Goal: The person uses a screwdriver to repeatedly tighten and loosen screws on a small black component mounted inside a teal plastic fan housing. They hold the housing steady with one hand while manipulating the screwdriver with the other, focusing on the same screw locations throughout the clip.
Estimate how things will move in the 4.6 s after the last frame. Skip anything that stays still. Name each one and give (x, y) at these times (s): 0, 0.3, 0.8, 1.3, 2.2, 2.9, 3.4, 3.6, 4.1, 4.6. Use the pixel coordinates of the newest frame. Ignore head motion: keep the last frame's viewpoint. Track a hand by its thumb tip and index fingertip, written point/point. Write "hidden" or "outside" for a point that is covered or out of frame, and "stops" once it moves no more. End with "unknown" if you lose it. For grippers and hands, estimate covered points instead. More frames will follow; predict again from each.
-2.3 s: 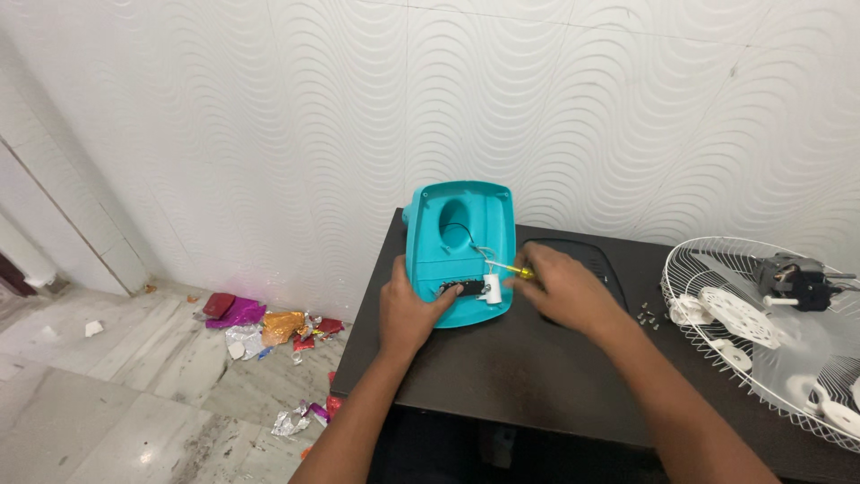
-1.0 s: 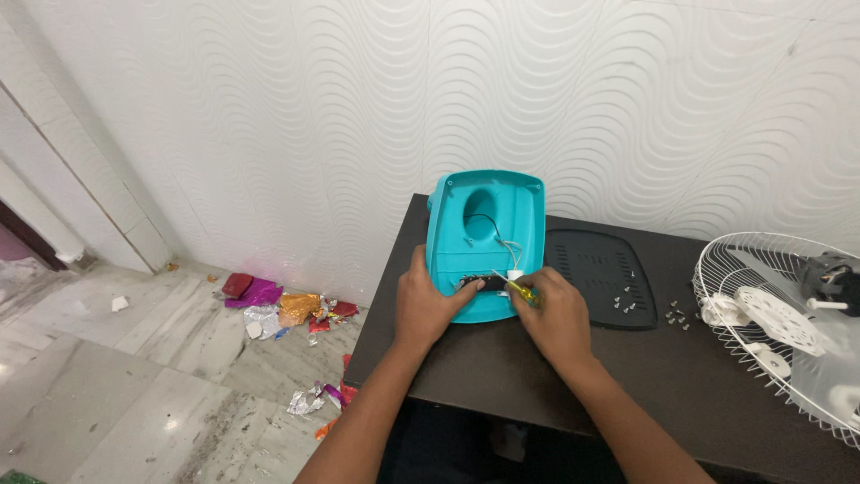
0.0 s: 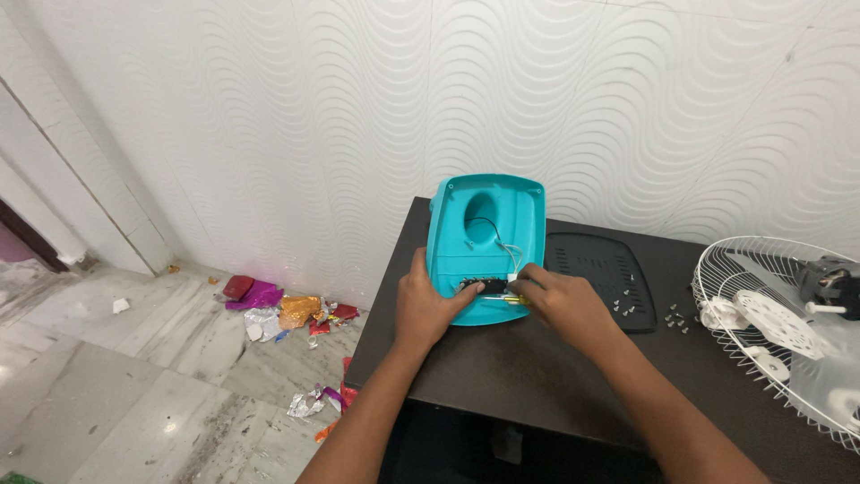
yellow-handled screwdriver: (509, 298) (510, 297) (547, 289) (536, 289) (524, 288) stops
right hand: (525, 301)/(515, 285) (521, 302)/(515, 284) (542, 300)/(547, 281) (536, 296)/(538, 288) (540, 298)/(538, 293) (521, 294)/(546, 296) (536, 299)/(542, 296) (527, 285)/(549, 299) (547, 303)/(542, 292) (539, 300)/(538, 286)

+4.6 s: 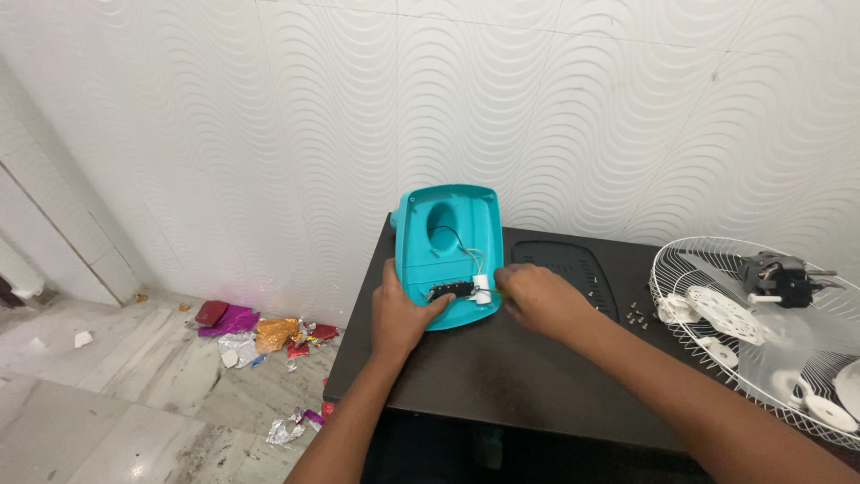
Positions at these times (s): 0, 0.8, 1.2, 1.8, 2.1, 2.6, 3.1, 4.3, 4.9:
right hand: (508, 303)/(506, 291) (512, 298)/(512, 294) (493, 287)/(507, 307) (512, 316)/(508, 303) (498, 286)/(508, 308) (510, 302)/(509, 300) (509, 302)/(510, 298) (491, 290)/(504, 300) (500, 303)/(508, 299)

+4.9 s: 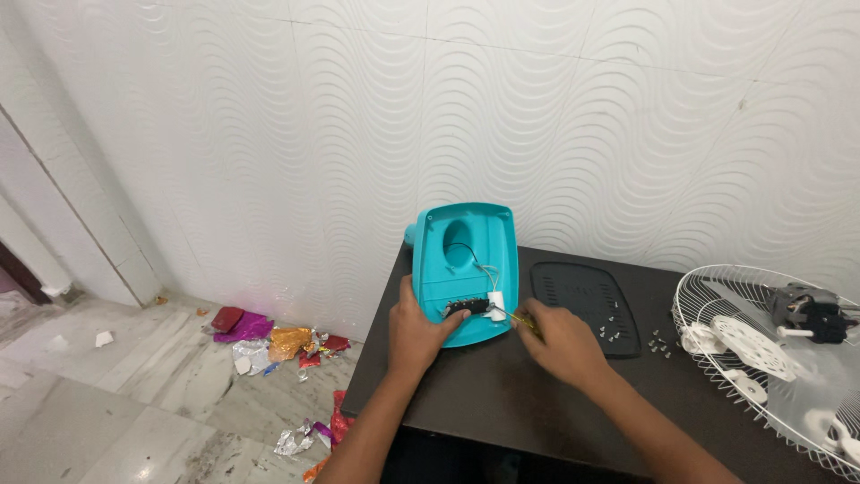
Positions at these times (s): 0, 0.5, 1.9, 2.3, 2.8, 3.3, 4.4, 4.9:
yellow-handled screwdriver: (521, 320) (517, 324) (519, 319) (526, 311) (537, 306) (538, 309) (528, 312) (511, 307)
left hand: (468, 313)/(423, 278) (465, 319)/(418, 271) (465, 328)/(454, 276) (468, 315)/(475, 297) (484, 303)/(483, 297) (488, 308)/(482, 292) (480, 307)/(485, 298) (484, 310)/(489, 289)
right hand: (517, 326)/(525, 322) (500, 324)/(505, 308) (506, 319)/(521, 306) (517, 310)/(521, 300) (524, 302)/(527, 290) (523, 302)/(527, 292) (512, 309)/(517, 302) (512, 317)/(516, 307)

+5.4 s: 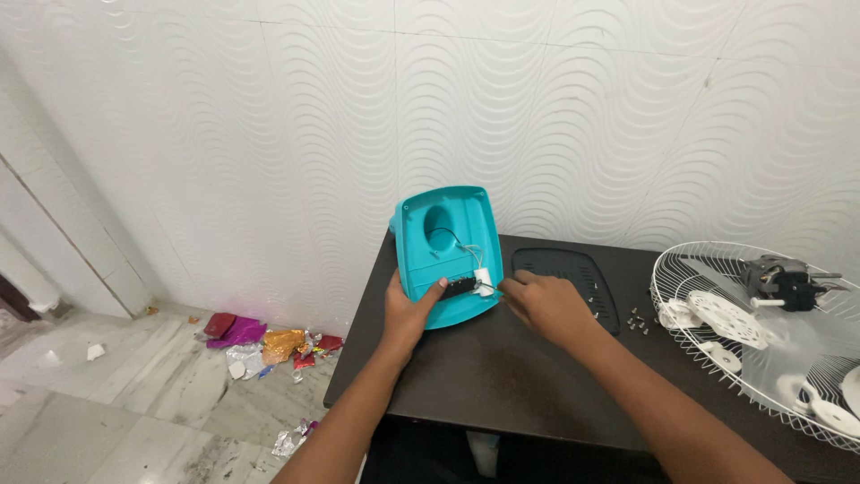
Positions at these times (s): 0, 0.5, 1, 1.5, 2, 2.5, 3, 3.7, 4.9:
left hand: (447, 281)/(424, 260) (462, 306)/(430, 266) (463, 305)/(428, 264) (463, 303)/(433, 274) (461, 302)/(432, 274) (460, 302)/(431, 273) (460, 303)/(432, 272) (462, 307)/(435, 276) (456, 302)/(432, 275)
right hand: (505, 302)/(505, 290) (512, 313)/(509, 296) (501, 287)/(513, 296) (515, 303)/(512, 300) (523, 303)/(511, 293) (504, 304)/(513, 286) (502, 297)/(523, 301) (521, 307)/(512, 298) (517, 298)/(511, 292)

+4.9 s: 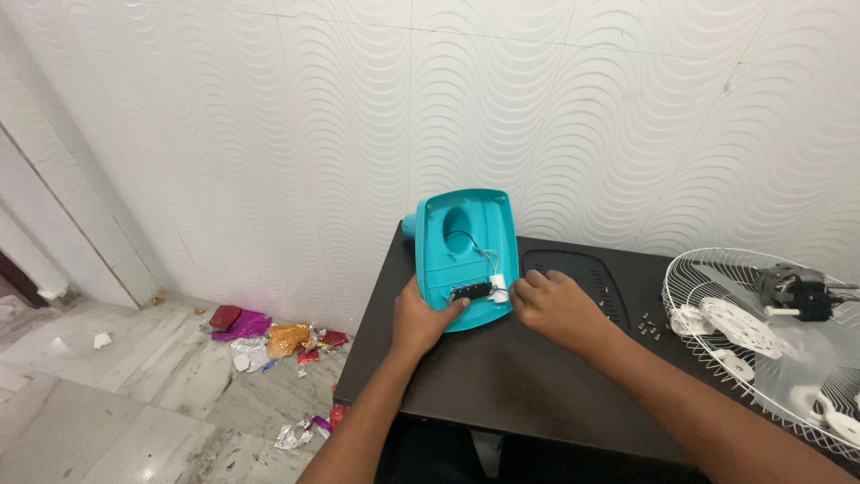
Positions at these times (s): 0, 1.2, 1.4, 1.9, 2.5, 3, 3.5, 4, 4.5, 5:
yellow-handled screwdriver: (509, 290) (514, 295) (515, 294) (511, 295) (523, 297) (508, 296) (516, 297) (503, 255) (492, 268) (499, 287)
white capacitor with wires: (499, 288) (499, 288) (499, 288) (499, 288) (499, 288) (502, 294) (507, 294) (479, 249) (470, 258) (473, 270)
right hand: (529, 301)/(523, 294) (515, 302)/(533, 302) (515, 291)/(528, 311) (521, 309)/(524, 301) (542, 303)/(537, 293) (505, 314)/(503, 275) (516, 316)/(507, 282) (477, 269)/(484, 236) (479, 277)/(475, 238) (492, 294)/(489, 278)

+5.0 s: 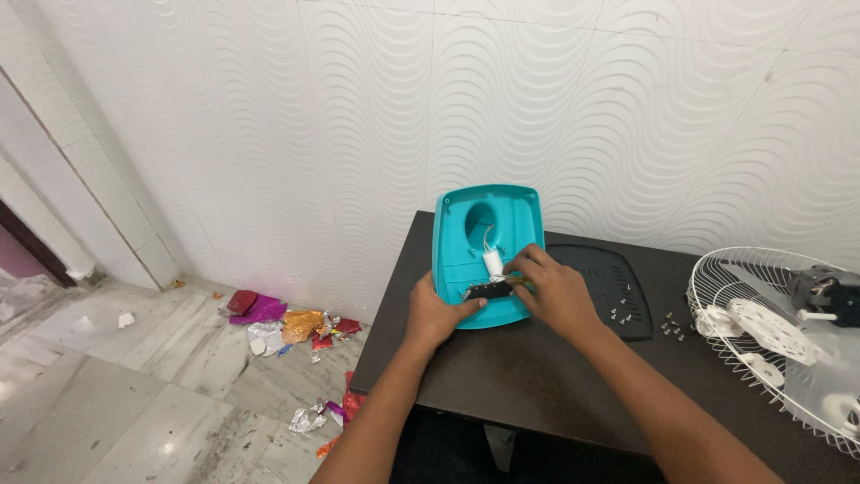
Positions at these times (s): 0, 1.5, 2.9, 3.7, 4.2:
yellow-handled screwdriver: (519, 281) (560, 292) (548, 300) (531, 293) (528, 290)
right hand: (512, 288)/(510, 272) (554, 297)/(552, 284) (541, 308)/(541, 293) (531, 293)/(550, 302) (549, 304)/(547, 299)

